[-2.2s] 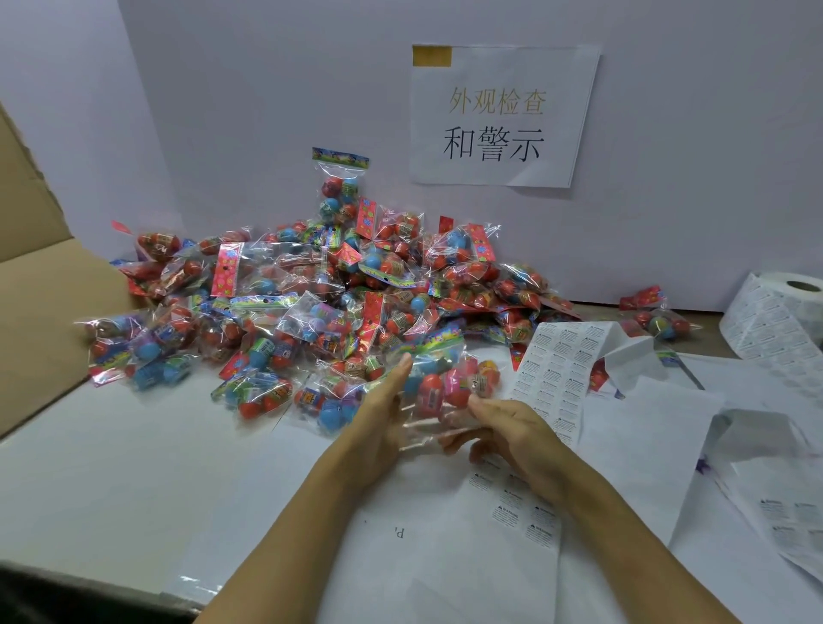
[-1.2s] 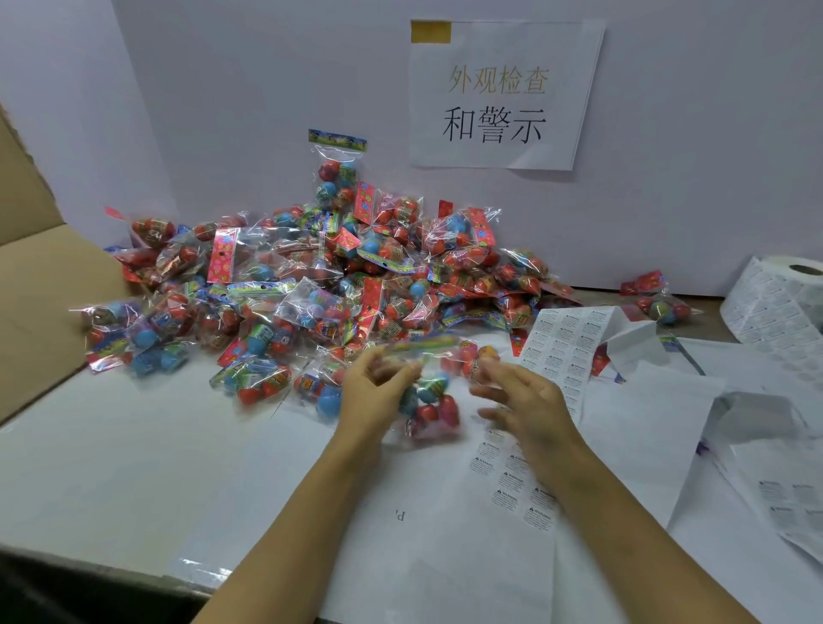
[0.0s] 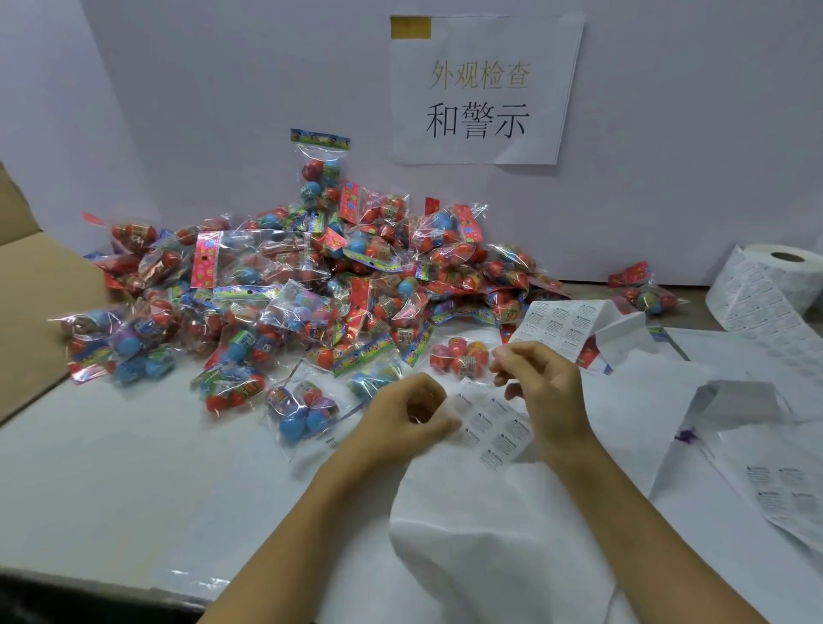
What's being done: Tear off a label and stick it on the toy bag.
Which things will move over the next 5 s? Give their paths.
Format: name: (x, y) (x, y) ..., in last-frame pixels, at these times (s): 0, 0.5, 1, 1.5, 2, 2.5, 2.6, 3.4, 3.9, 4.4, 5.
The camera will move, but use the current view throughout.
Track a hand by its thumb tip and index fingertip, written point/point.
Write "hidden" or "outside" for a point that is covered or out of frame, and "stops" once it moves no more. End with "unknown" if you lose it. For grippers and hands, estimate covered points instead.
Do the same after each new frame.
clear bag of red, blue and green toy eggs: (377, 383) (377, 383) (377, 383) (377, 383) (377, 383) (377, 383) (377, 383) (377, 383) (377, 383) (377, 383) (406, 359)
long white strip of warning labels: (495, 426) (491, 432) (501, 443) (494, 430) (487, 432) (481, 438) (483, 439) (497, 423) (471, 437) (482, 444) (482, 444)
small white warning sticker: hidden hidden hidden hidden hidden hidden hidden (488, 371) (458, 382) (458, 374) (509, 313)
left hand: (455, 421)/(443, 414) (463, 405)/(469, 401) (453, 419)/(467, 414) (447, 393)/(457, 393) (438, 414)/(452, 402) (447, 414)/(455, 413) (450, 412)/(456, 412) (450, 425)/(464, 385) (455, 393)/(459, 391) (444, 384)/(445, 376) (416, 376)/(417, 353)
right hand: (492, 353)/(492, 353) (452, 399)/(460, 393) (454, 412)/(462, 413) (464, 401)/(466, 398) (450, 404)/(458, 403) (458, 406)/(463, 407) (457, 406)/(464, 408) (491, 372)/(495, 378) (459, 394)/(461, 395) (461, 374)/(469, 380) (463, 369)/(509, 314)

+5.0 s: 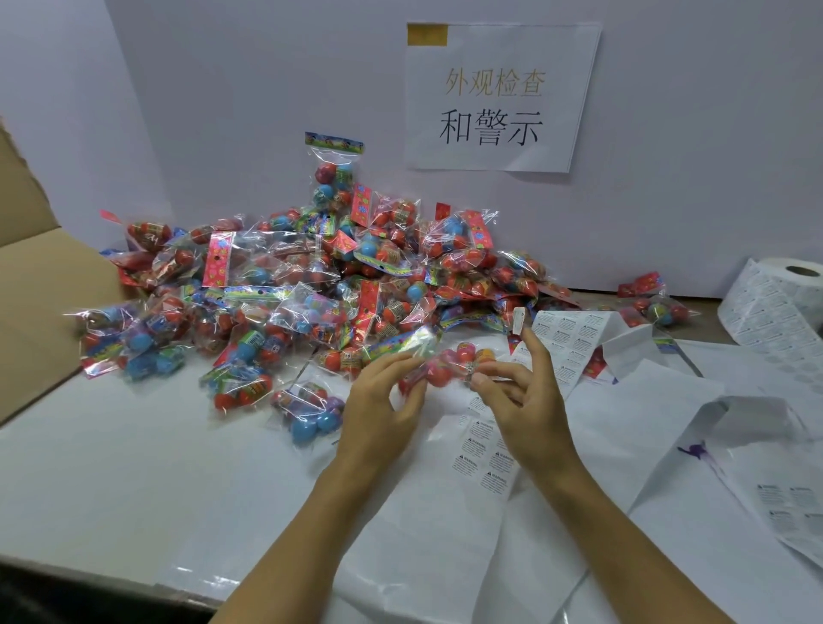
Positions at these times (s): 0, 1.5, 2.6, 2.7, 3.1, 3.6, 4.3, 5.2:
clear bag of red, blue and green toy eggs: (418, 364) (464, 399) (430, 361) (431, 362) (431, 363) (432, 363) (424, 357) (426, 359)
small white warning sticker: (518, 320) (537, 329) (456, 395) (456, 395) (456, 398) (455, 397) (453, 390) (452, 391)
left hand: (423, 381)/(425, 357) (468, 396)/(459, 377) (442, 376)/(446, 363) (444, 380)/(447, 361) (459, 400)/(445, 362) (456, 405)/(443, 359) (446, 383)/(438, 354) (446, 378)/(443, 359)
right hand: (471, 375)/(519, 322) (475, 376)/(531, 329) (460, 389)/(466, 400) (458, 390)/(466, 400) (458, 390)/(466, 399) (457, 390)/(466, 401) (490, 380)/(497, 405) (462, 384)/(459, 395)

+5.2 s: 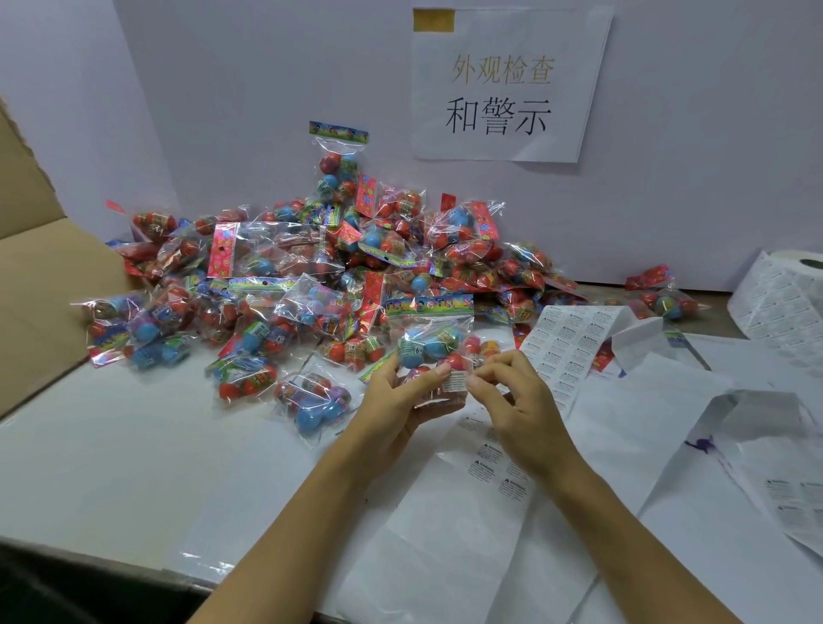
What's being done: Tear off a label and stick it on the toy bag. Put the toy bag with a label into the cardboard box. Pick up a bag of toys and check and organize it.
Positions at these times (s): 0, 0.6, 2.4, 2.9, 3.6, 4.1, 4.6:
clear bag of red, blue and green toy eggs: (431, 350) (443, 361) outside hidden hidden hidden hidden
clear bag of blue, purple and red toy eggs: (315, 399) hidden hidden hidden (297, 415) (380, 368) (439, 371)
long white strip of warning labels: (503, 459) (503, 459) hidden (535, 468) (510, 469) stops
small white warning sticker: (457, 382) (465, 398) hidden hidden hidden hidden hidden
left hand: (451, 369)/(448, 350) (439, 345)/(462, 353) unknown
right hand: (467, 375)/(463, 387) (477, 359)/(471, 370) outside (513, 397)/(513, 400) (464, 397)/(461, 405) (454, 402)/(458, 383) (425, 430)/(449, 361)

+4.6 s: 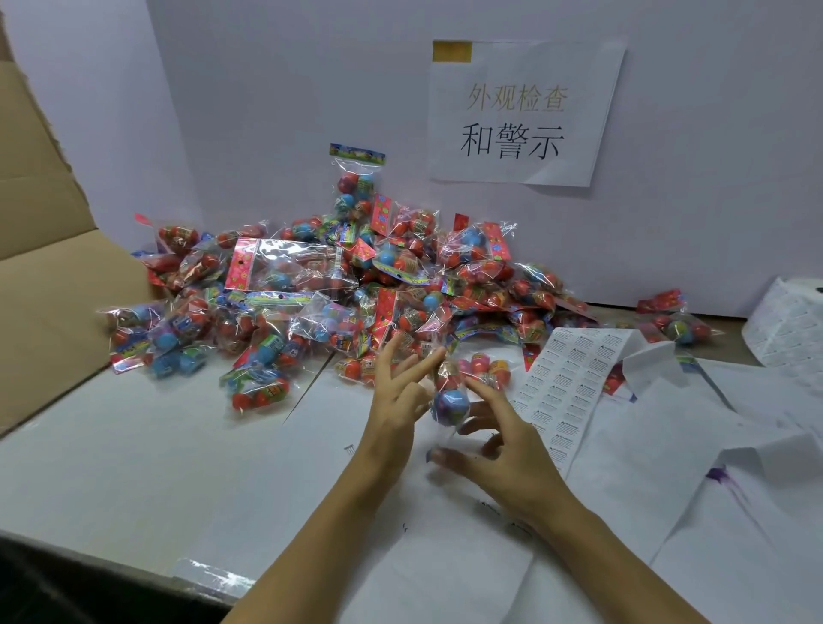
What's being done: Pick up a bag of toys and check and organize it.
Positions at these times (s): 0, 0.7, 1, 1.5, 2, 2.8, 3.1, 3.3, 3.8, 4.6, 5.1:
clear bag of blue, purple and red toy eggs: (449, 390) (464, 399) (461, 420) (463, 421) (479, 424) (478, 415) (479, 417) (481, 411) (464, 393) (458, 378) (447, 388)
left hand: (430, 390)/(452, 358) (477, 415)/(441, 375) (470, 398)/(459, 397) (459, 388)/(464, 406) (478, 391)/(475, 416) (474, 387)/(483, 412) (473, 390)/(484, 414) (496, 422)/(489, 412) (472, 411)/(464, 393) (466, 405)/(454, 382) (458, 404)/(450, 382)
right hand: (433, 448)/(459, 380) (494, 391)/(486, 385) (507, 375)/(477, 381) (479, 398)/(464, 402) (483, 401)/(477, 410) (484, 394)/(473, 401) (488, 393)/(476, 398) (497, 385)/(484, 389) (487, 400)/(490, 386) (475, 402)/(465, 399) (456, 421)/(457, 416)

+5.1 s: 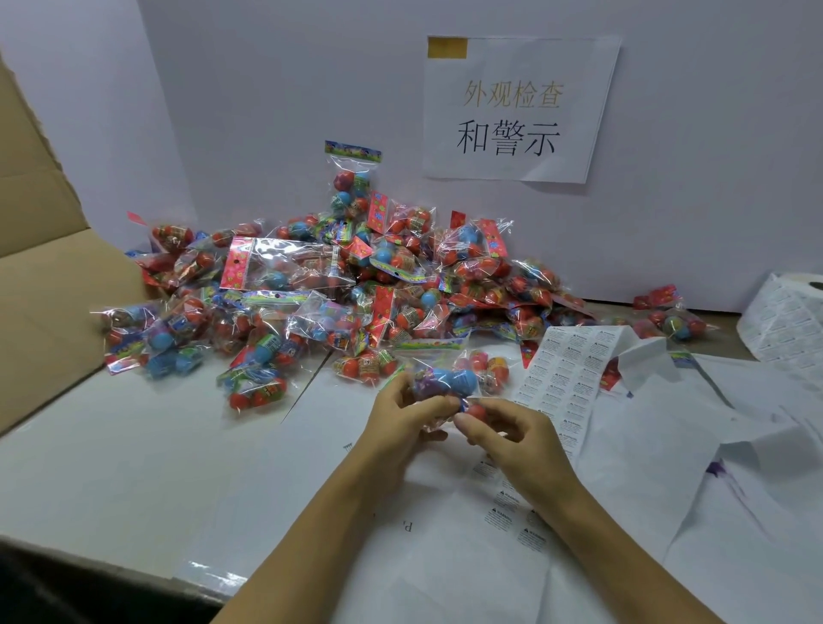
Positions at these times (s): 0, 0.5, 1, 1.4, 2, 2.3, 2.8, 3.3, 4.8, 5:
clear bag of blue, purple and red toy eggs: (446, 386) (454, 391) (447, 387) (471, 378) (470, 363) (470, 363) (445, 366) (455, 362) (461, 368) (461, 366)
left hand: (457, 401)/(449, 379) (447, 384)/(449, 389) (455, 381)/(442, 382) (436, 359)/(463, 378) (453, 388)/(449, 380) (453, 388)/(450, 379) (476, 399)/(457, 390) (456, 409)/(440, 394) (464, 409)/(448, 376) (462, 407)/(447, 377)
right hand: (456, 418)/(456, 413) (465, 403)/(463, 403) (471, 403)/(487, 417) (463, 414)/(482, 388) (486, 395)/(476, 384) (486, 395)/(475, 384) (460, 427)/(457, 391) (488, 388)/(487, 385) (471, 406)/(475, 425) (478, 404)/(477, 424)

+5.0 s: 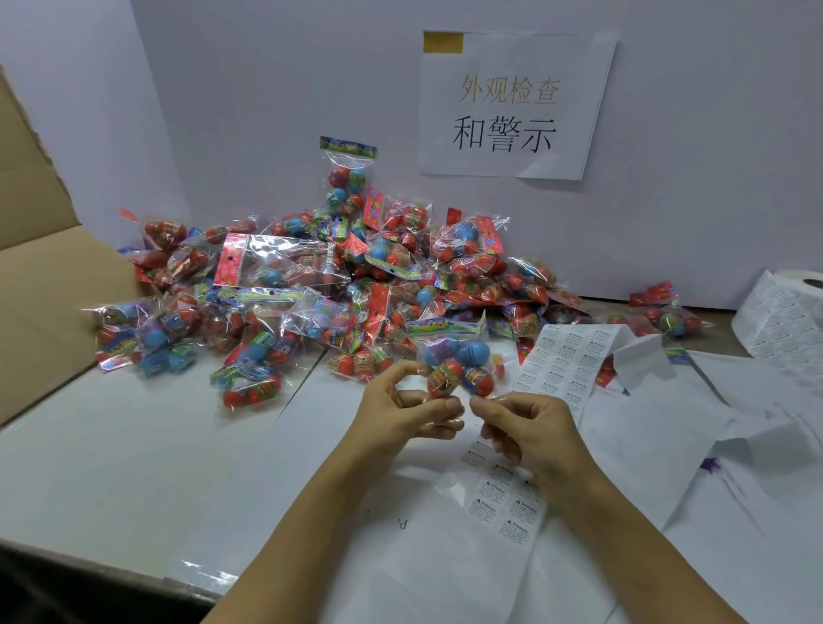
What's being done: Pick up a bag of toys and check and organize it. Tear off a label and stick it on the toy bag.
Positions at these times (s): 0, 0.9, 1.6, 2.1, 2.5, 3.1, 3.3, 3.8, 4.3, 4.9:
clear bag of blue, purple and red toy eggs: (457, 363) (457, 355) (442, 391) (461, 429) (464, 441) (461, 427) (464, 426) (461, 393) (409, 375) (412, 376)
left hand: (457, 404)/(442, 375) (435, 412)/(437, 372) (435, 365)/(437, 370) (463, 398)/(461, 394) (461, 401)/(459, 411) (455, 403)/(456, 408) (457, 400)/(460, 408) (447, 389)/(428, 370) (428, 386)/(415, 385) (482, 477)/(466, 448)
right hand: (473, 401)/(473, 421) (509, 369)/(482, 399) (476, 391)/(471, 433) (464, 404)/(463, 412) (466, 408)/(466, 425) (475, 402)/(468, 408) (476, 398)/(473, 410) (494, 378)/(487, 380) (500, 385)/(494, 393) (487, 415)/(471, 395)

